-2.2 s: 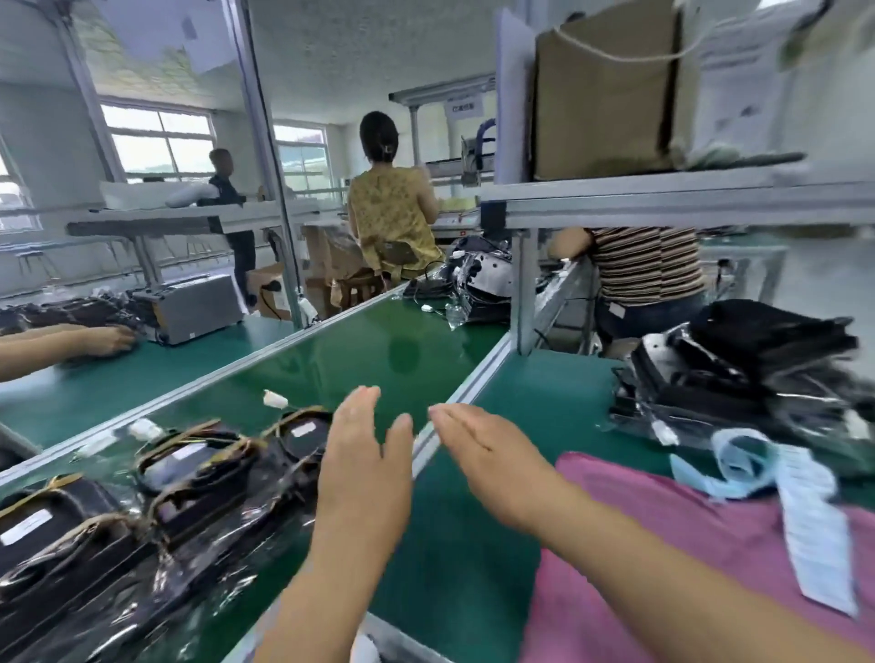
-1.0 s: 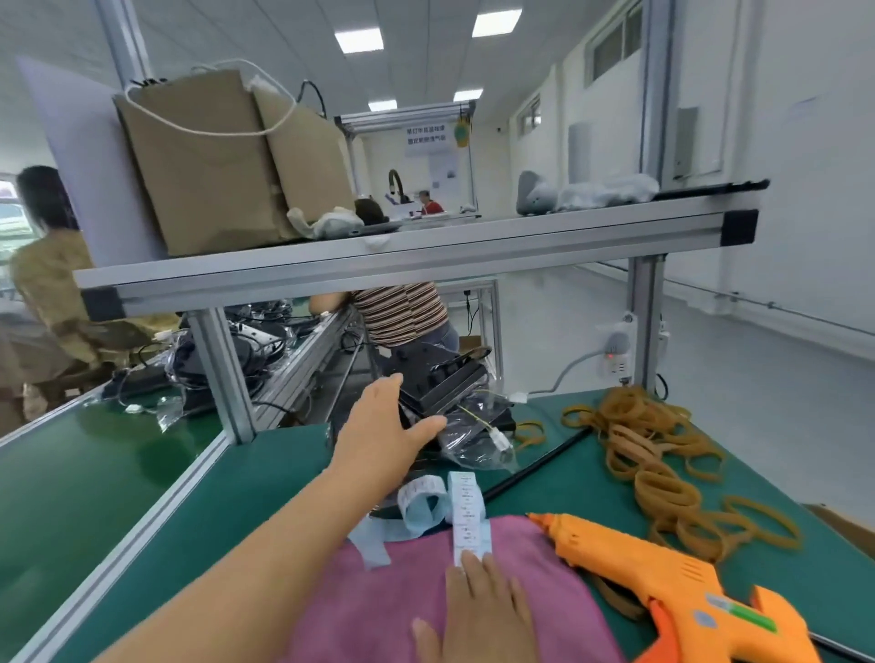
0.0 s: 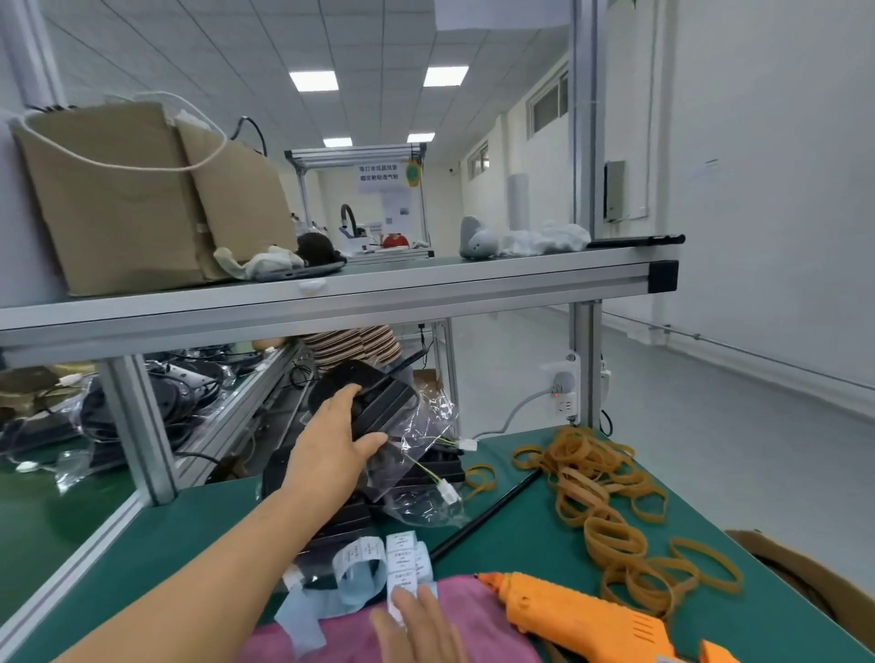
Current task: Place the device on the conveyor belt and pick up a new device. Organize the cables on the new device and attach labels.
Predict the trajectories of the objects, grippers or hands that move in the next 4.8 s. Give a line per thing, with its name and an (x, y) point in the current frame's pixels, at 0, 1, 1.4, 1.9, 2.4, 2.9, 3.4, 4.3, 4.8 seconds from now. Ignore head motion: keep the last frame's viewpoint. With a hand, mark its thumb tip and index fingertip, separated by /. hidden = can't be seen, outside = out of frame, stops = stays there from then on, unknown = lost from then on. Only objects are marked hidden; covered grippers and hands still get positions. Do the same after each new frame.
black tail light with cable: (372, 410) outside outside outside outside outside outside outside outside
left hand: (381, 432)/(353, 381) outside (263, 588)/(315, 525) (325, 574)/(352, 549) (254, 585)/(275, 575) outside/(284, 645) outside outside outside
right hand: (494, 544)/(460, 614) outside/(325, 627) outside/(320, 648) outside/(345, 618) (347, 647)/(361, 602) (409, 552)/(413, 544) (374, 573)/(407, 563) outside/(369, 614) outside/(357, 553)

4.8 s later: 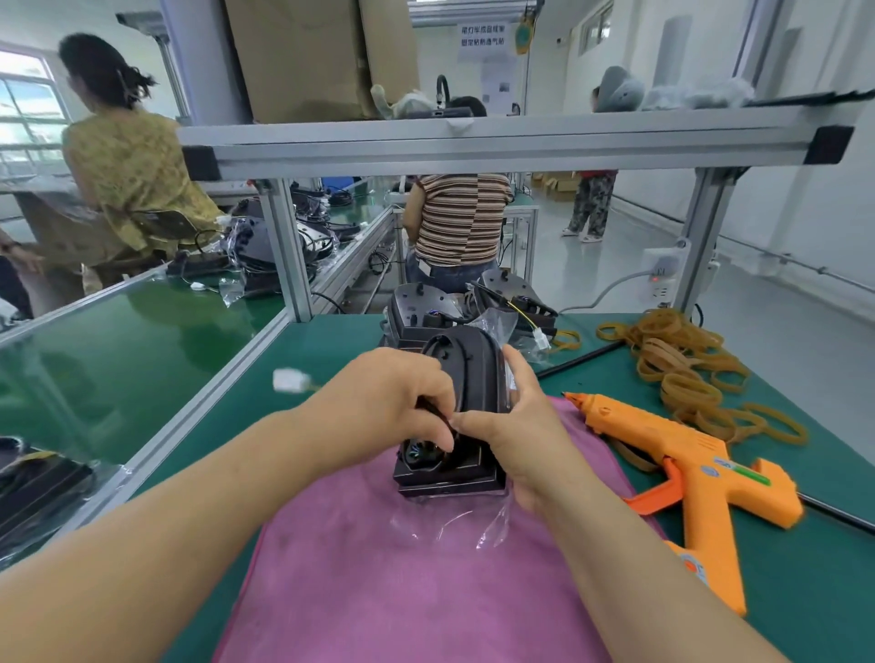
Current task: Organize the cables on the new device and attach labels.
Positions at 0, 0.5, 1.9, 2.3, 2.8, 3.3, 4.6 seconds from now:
black tail light with cable: (458, 414) (443, 411) (414, 487) (434, 463) stops
blue strip of white labels: (501, 360) (501, 360) (501, 360) (497, 394) (500, 381) (499, 382) (517, 389)
left hand: (450, 434)/(445, 428) (468, 422)/(457, 393) (391, 424)/(401, 435) (438, 370)/(444, 380) (458, 387)/(469, 382) (484, 392)/(482, 386) (492, 424)/(493, 420)
right hand: (448, 433)/(488, 340) (447, 454)/(463, 334) (494, 397)/(515, 442) (501, 423)/(507, 430) (485, 416)/(510, 379) (482, 384)/(499, 356) (529, 373)/(524, 366)

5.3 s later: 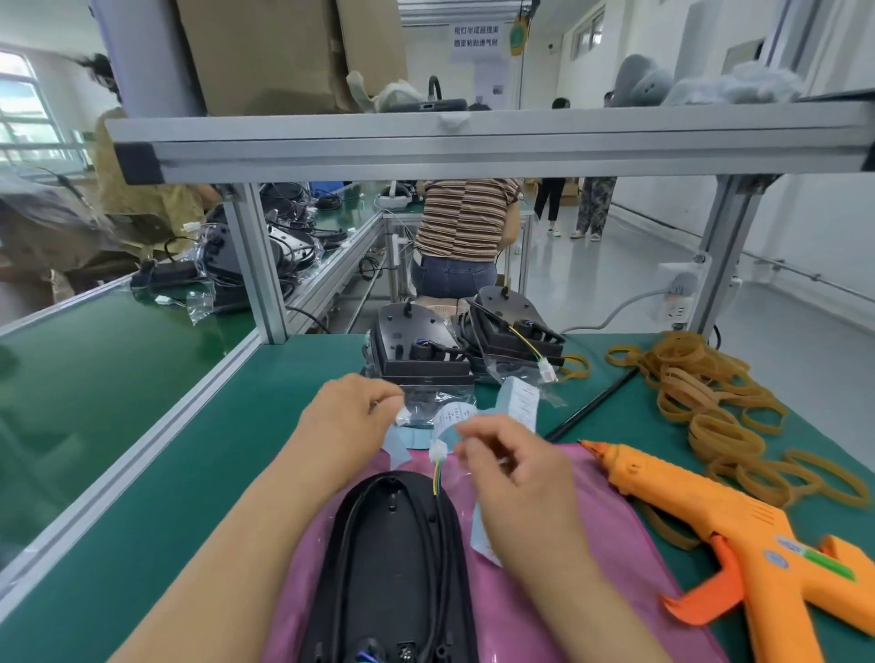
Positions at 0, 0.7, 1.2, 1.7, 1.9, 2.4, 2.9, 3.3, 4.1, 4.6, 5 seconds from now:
blue strip of white labels: (503, 431) (515, 448) (502, 442) (529, 473) (534, 478) (524, 487) (531, 493) (528, 497) (530, 470) (565, 491) (565, 491)
small white label sticker: hidden hidden hidden hidden hidden hidden hidden hidden (433, 429) (411, 482) (420, 450)
left hand: (394, 399)/(391, 421) (475, 406)/(506, 410) (487, 395)/(486, 397) (510, 476)/(499, 483) (498, 434)/(490, 426) (517, 435)/(518, 409) (523, 434)/(516, 423) (513, 431)/(511, 420) (424, 413)/(454, 409) (424, 454)/(448, 390) (412, 445)/(408, 475)
right hand: (468, 446)/(448, 439) (518, 389)/(506, 419) (494, 426)/(476, 394) (533, 406)/(515, 385) (532, 398)/(507, 387) (517, 405)/(490, 417) (515, 418)/(499, 428) (513, 418)/(497, 423) (526, 425)/(579, 385) (418, 467)/(418, 442) (413, 454)/(428, 428)

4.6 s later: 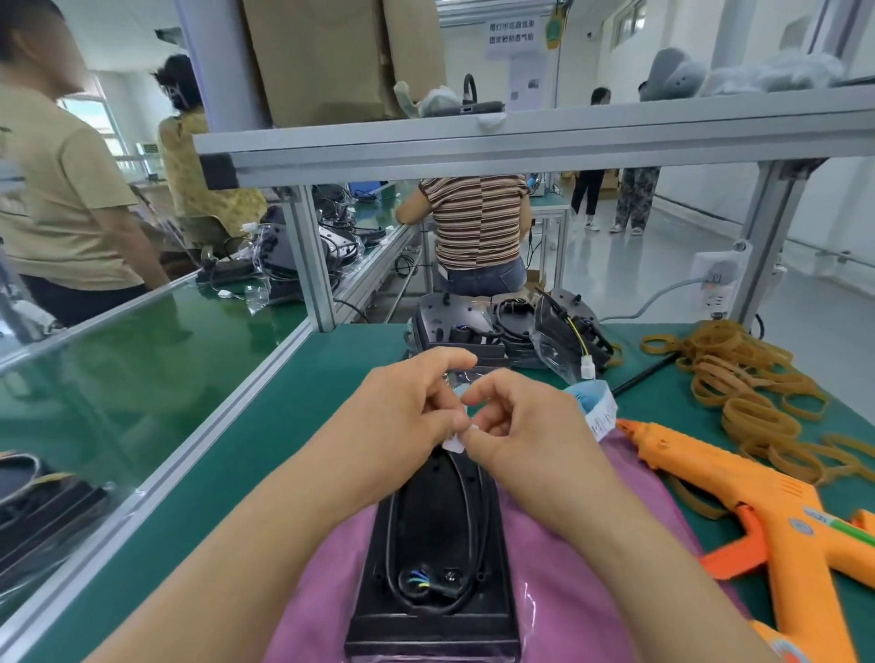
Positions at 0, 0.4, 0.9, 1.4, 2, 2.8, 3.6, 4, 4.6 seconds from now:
small white label sticker: (454, 437) (462, 410) (433, 486) (435, 491) (440, 492) (427, 492) stops
tan rubber band: hidden hidden hidden hidden hidden hidden hidden (651, 389) (671, 350)
left hand: (464, 416)/(486, 360) (455, 406)/(451, 429) (433, 472)/(421, 480) (416, 474)/(409, 488) (456, 481)/(406, 455) (414, 474)/(417, 465) (403, 462)/(409, 460) (402, 460)/(410, 458) (405, 402)/(419, 395)
right hand: (459, 428)/(460, 405) (455, 415)/(468, 394) (476, 452)/(472, 446) (466, 465)/(465, 447) (455, 482)/(459, 451) (482, 405)/(480, 394) (719, 414)/(701, 393) (652, 375)/(645, 394) (674, 360)/(668, 342)

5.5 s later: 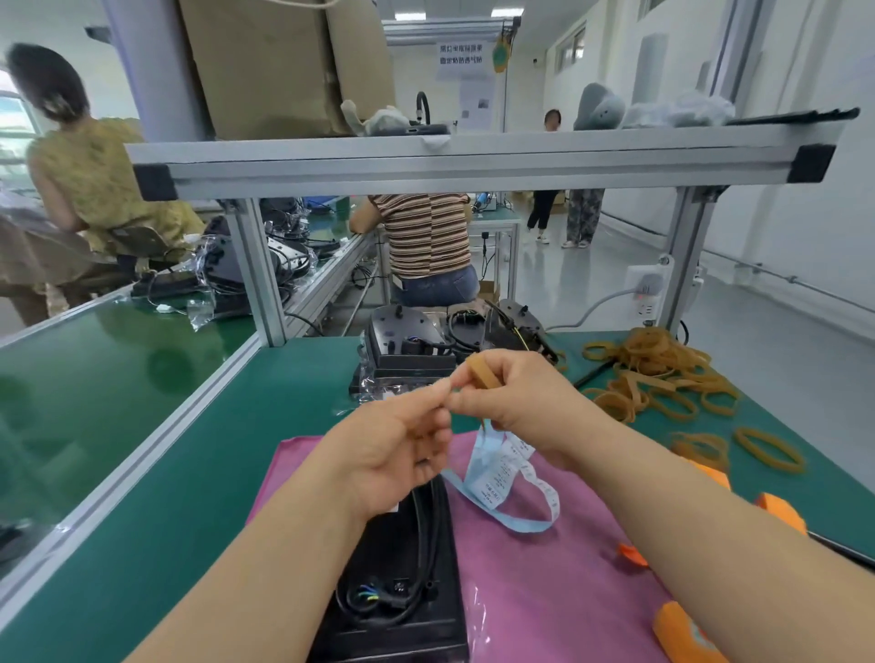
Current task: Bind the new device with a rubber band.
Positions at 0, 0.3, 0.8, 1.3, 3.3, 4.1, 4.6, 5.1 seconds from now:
black tail light with cable: (394, 563) (394, 563) (394, 563) (388, 551) (400, 526) (392, 522) (387, 521) (407, 513)
blue strip of white labels: (498, 472) (503, 458) (514, 414) (525, 407) stops
small white label sticker: (382, 503) (382, 503) (382, 503) (377, 496) (399, 519) (394, 512) hidden hidden
tan rubber band: (481, 372) (338, 427) (303, 461) (317, 489) (374, 440) (364, 432) (373, 432) (402, 447)
left hand: (460, 381)/(459, 401) (317, 397)/(331, 404) (307, 465)/(302, 447) (327, 456)/(308, 499) (423, 467)/(369, 344) (438, 455)/(350, 335) (447, 472)/(311, 317) (445, 462)/(354, 344)
right hand: (440, 402)/(450, 396) (498, 445)/(517, 448) (426, 443)/(459, 471) (394, 510)/(439, 493) (319, 474)/(364, 379) (361, 416)/(392, 408) (357, 398)/(344, 397) (354, 383)/(356, 379)

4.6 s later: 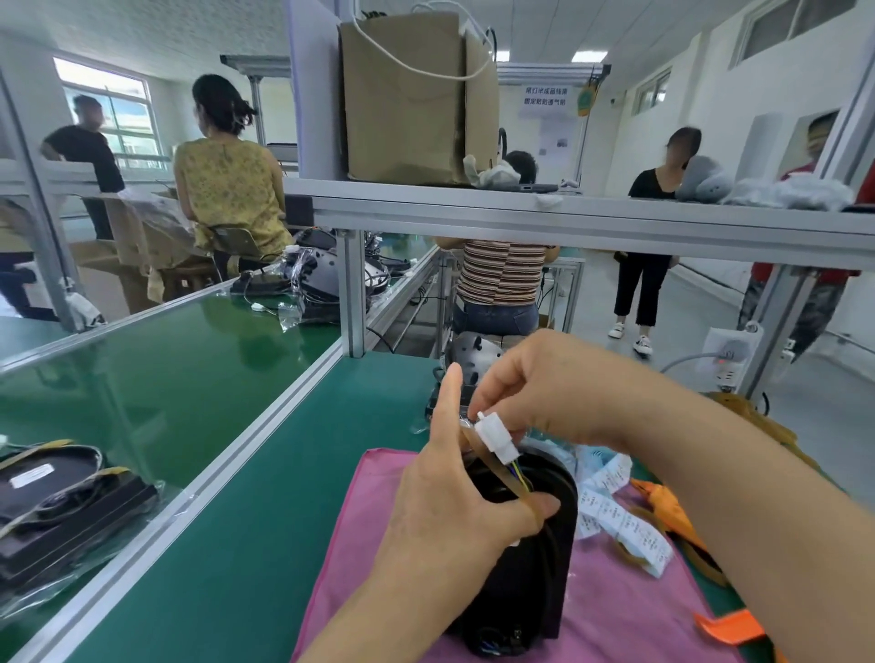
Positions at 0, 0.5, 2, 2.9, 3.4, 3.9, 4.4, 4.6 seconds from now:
black tail light with cable: (509, 547) (510, 541) (513, 535) (516, 537) (509, 527) (554, 554) (554, 539) (560, 549)
small white label sticker: hidden hidden (511, 527) (506, 521) (529, 489) (556, 491) (552, 469) (550, 479)
tan rubber band: (498, 465) (513, 481) (579, 500) (546, 505) (512, 460) (528, 457) (539, 436) (542, 449)
left hand: (563, 513)/(460, 358) (550, 502)/(472, 379) (538, 501)/(486, 374) (534, 483)/(496, 384) (465, 499)/(475, 440) (493, 451)/(481, 459) (496, 491)/(541, 437) (535, 520)/(552, 483)
right hand: (480, 430)/(470, 429) (476, 416)/(482, 415) (588, 473)/(586, 440) (520, 550)/(515, 445) (535, 482)/(510, 436) (549, 475)/(507, 451) (542, 457)/(501, 452) (544, 465)/(511, 478)

